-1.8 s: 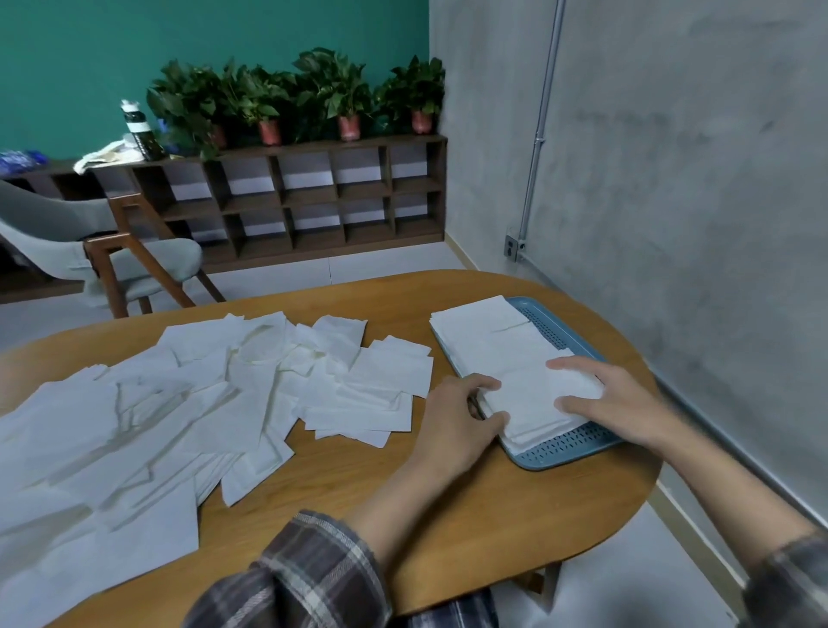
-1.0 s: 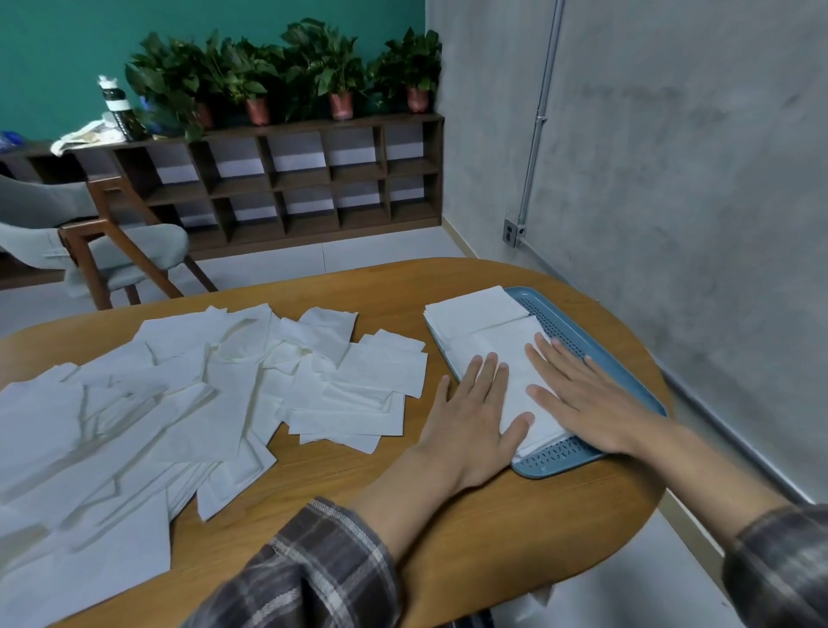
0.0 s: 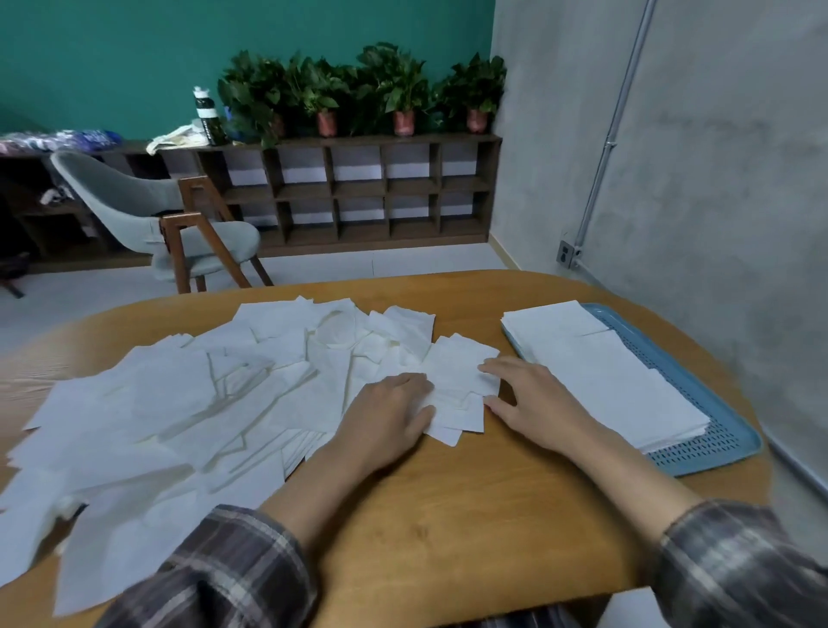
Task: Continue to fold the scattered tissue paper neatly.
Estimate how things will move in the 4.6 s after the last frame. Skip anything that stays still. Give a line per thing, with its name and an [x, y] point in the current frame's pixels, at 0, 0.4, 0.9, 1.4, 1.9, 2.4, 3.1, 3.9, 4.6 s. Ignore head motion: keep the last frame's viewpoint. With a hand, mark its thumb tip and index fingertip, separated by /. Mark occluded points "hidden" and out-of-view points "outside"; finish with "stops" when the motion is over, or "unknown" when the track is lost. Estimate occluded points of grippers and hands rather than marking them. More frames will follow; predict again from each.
folded white tissue bundle: [459, 370] [453, 390] [458, 386] [470, 347] [481, 347] [482, 346] [478, 335] [463, 338] [450, 336]
creased white tissue: [409, 328] [409, 328] [409, 328] [409, 328] [409, 328] [406, 338] [391, 358] [416, 376] [416, 379]
left hand: [430, 405]/[430, 383] [426, 405]/[421, 389] [411, 376]/[411, 374] [388, 367]/[394, 345] [414, 363]/[406, 356] [410, 358]/[409, 356] [339, 324]/[355, 332] [358, 340]/[381, 336] [367, 358]/[376, 336]
right hand: [486, 393]/[479, 362] [478, 396]/[468, 386] [476, 365]/[484, 338] [478, 348]/[467, 336] [494, 345]/[480, 336] [490, 346]/[479, 336] [484, 336]/[477, 326] [447, 354]/[428, 351] [448, 355]/[425, 343]

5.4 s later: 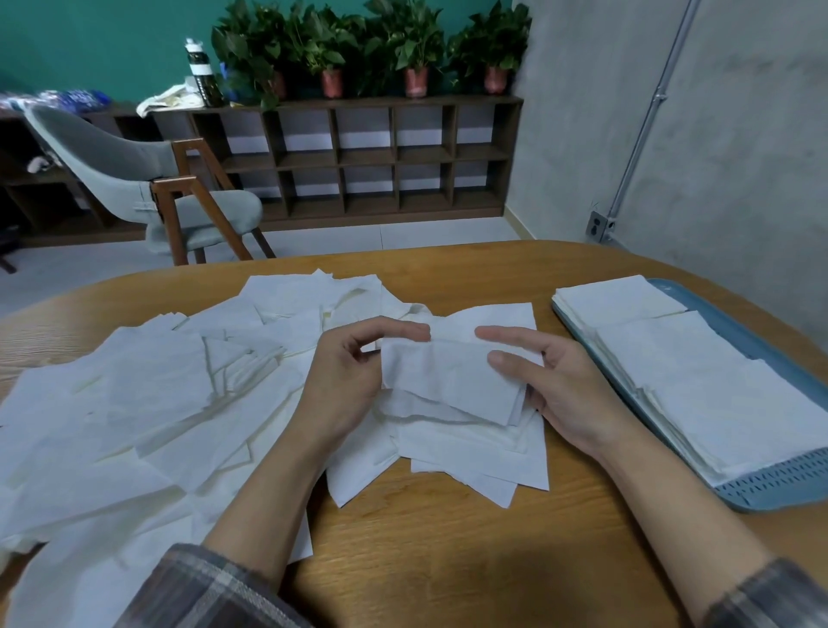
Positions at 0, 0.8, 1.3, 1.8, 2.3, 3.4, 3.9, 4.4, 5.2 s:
folded white tissue bundle: [495, 319] [502, 310] [503, 322] [502, 322] [491, 322] [479, 370] [505, 345] [504, 337] [517, 328]
white tissue: [498, 398] [498, 398] [498, 398] [498, 398] [498, 398] [498, 398] [498, 398] [505, 401] [453, 370]
left hand: [394, 356]/[424, 340] [435, 355]/[437, 347] [427, 340]/[424, 303] [429, 344]/[434, 347] [440, 356]/[440, 350] [448, 353]/[435, 340] [501, 433]/[491, 407] [499, 410]/[498, 411] [405, 328]/[423, 317]
right hand: [494, 356]/[479, 332] [494, 359]/[488, 322] [500, 348]/[487, 345] [504, 338]/[482, 346] [489, 357]/[480, 339] [497, 355]/[500, 305] [533, 336]/[513, 324] [536, 335]/[511, 315] [536, 323]/[491, 329]

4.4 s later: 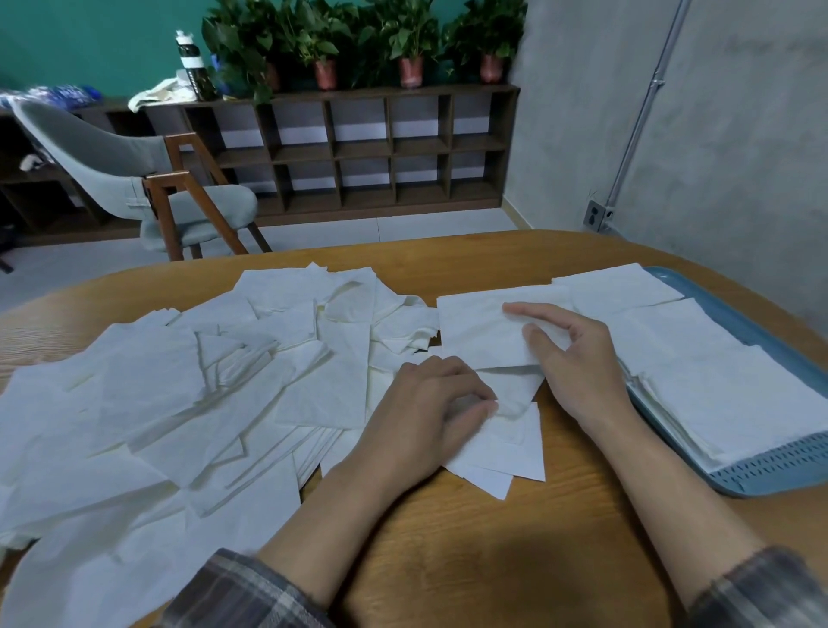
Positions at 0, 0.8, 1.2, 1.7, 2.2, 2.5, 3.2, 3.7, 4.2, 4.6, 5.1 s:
folded white tissue bundle: [498, 328] [510, 317] [510, 319] [466, 360] [477, 366] [477, 365] [477, 363] [484, 353] [494, 342] [498, 322] [502, 326]
white tissue: [498, 391] [446, 361] [451, 362] [462, 358] hidden hidden hidden hidden hidden hidden hidden
white tissue: hidden hidden hidden hidden hidden hidden hidden [479, 420] [494, 411] [481, 352] [461, 379]
left hand: [493, 400]/[492, 401] [397, 320]/[416, 309] [393, 292]/[415, 304] [438, 331]/[432, 334] [455, 347]/[443, 361] [447, 338]/[440, 327] [438, 335]/[436, 353] [432, 356]/[431, 328] [491, 417]/[491, 417] [447, 341]/[447, 354] [399, 325]/[409, 310]
right hand: [530, 325]/[505, 305] [528, 311]/[484, 319] [492, 350]/[483, 350] [486, 349]/[479, 303] [479, 339]/[497, 270] [489, 334]/[512, 275] [496, 344]/[488, 329] [503, 342]/[493, 328] [521, 334]/[501, 320] [526, 328]/[501, 312] [491, 342]/[482, 342]

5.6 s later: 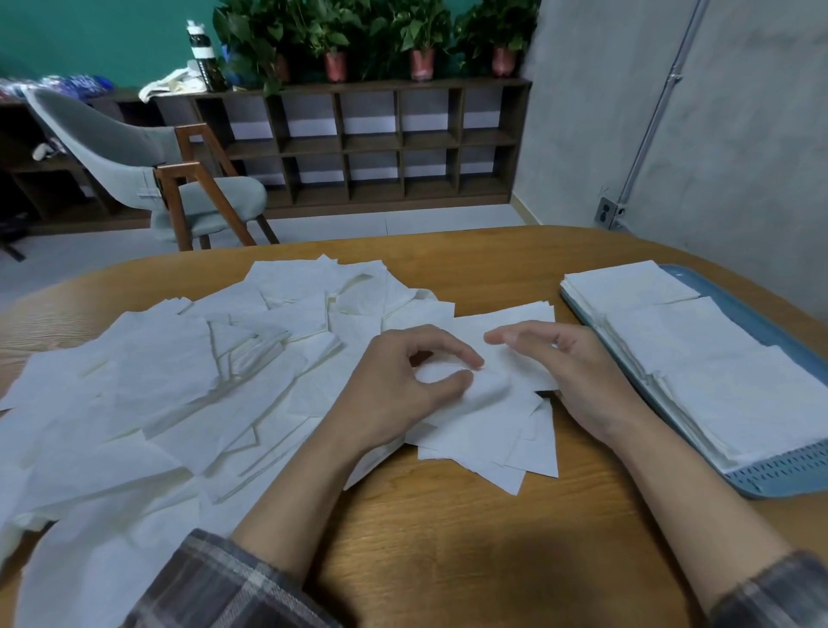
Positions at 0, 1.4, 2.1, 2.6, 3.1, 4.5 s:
folded white tissue bundle: [507, 330] [489, 349] [501, 336] [505, 310] [540, 350] [487, 353]
white tissue: [489, 395] [489, 349] hidden hidden hidden hidden
white tissue: [491, 411] [491, 411] [509, 411] [499, 363] [470, 346] [486, 353]
left hand: [470, 372]/[481, 364] [468, 342]/[447, 299] [513, 443]/[505, 414] [475, 349]/[474, 354] [447, 329]/[433, 300] [463, 350]/[445, 302]
right hand: [507, 333]/[488, 337] [500, 340]/[513, 266] [524, 338]/[503, 316] [527, 319]/[491, 322] [516, 333]/[503, 320] [505, 349]/[491, 336]

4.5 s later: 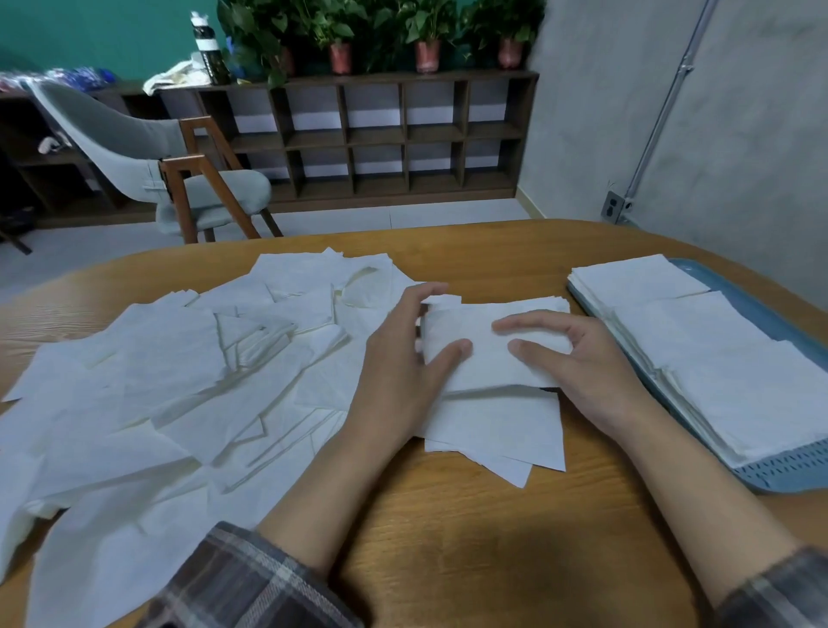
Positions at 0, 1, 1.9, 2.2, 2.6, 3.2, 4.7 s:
folded white tissue bundle: [494, 346] [505, 329] [497, 333] [504, 318] [510, 323] [486, 363] [527, 337]
white tissue: [502, 427] [516, 395] [514, 402] [502, 366] [499, 351] [486, 363] hidden
left hand: [470, 343]/[453, 295] [489, 395]/[492, 388] [498, 379]/[510, 381] [463, 340]/[479, 337] [487, 337]/[475, 302] [470, 327]/[451, 296] [474, 407]/[470, 397]
right hand: [512, 342]/[498, 329] [530, 318]/[511, 313] [523, 311]/[501, 320] [501, 346]/[489, 336] [525, 319]/[521, 321] [499, 346]/[507, 272] [550, 340]/[537, 316]

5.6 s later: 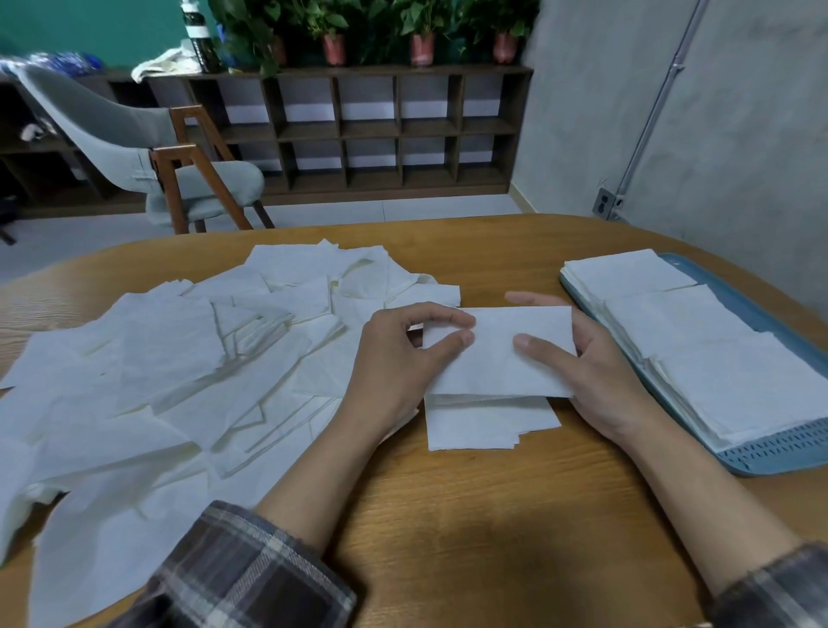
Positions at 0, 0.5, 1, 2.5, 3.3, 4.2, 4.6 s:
folded white tissue bundle: [498, 351] [500, 351] [498, 334] [537, 339] [496, 364] [511, 344] [533, 325]
white tissue: [498, 351] [501, 351] [498, 334] hidden hidden hidden hidden
white tissue: [489, 420] [489, 420] [489, 420] [512, 348] [496, 365] hidden hidden
white tissue: hidden hidden hidden [478, 427] [478, 427] [478, 427] [511, 412]
left hand: [468, 333]/[471, 325] [471, 335]/[472, 326] [464, 325]/[444, 284] [504, 373]/[501, 350] [479, 340]/[474, 333] [464, 357]/[462, 299] [484, 407]/[494, 395]
right hand: [520, 339]/[510, 297] [518, 335]/[515, 288] [520, 332]/[521, 284] [528, 336]/[518, 318] [518, 357]/[505, 297] [529, 343]/[519, 322] [559, 326]/[544, 307]

